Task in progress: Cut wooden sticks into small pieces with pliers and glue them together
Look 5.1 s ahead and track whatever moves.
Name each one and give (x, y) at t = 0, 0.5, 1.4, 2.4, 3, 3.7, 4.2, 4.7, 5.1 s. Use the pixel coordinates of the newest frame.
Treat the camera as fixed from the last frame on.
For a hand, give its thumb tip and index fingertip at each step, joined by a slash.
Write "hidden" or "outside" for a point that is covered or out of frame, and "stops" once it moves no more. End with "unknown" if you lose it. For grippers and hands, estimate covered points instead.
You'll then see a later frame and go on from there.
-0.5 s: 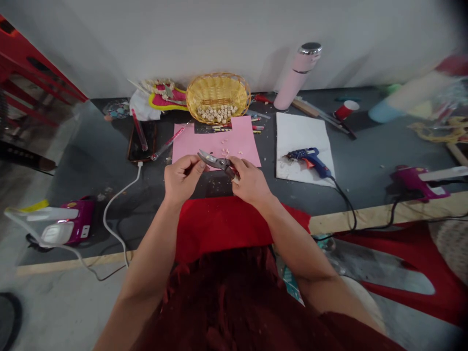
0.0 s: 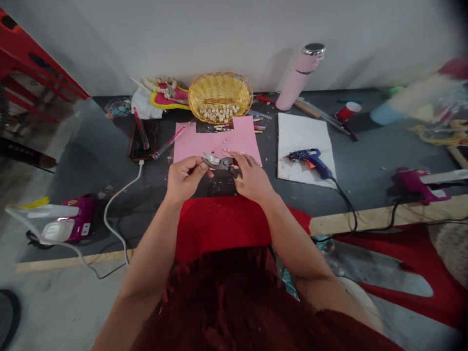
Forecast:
right hand: (237, 175)/(230, 153) (236, 179)/(229, 160) (237, 180)/(230, 162) (238, 177)/(231, 160) (238, 177)/(231, 159) (236, 175)/(231, 155) (235, 180)/(230, 162) (238, 177)/(230, 158) (234, 180)/(229, 163)

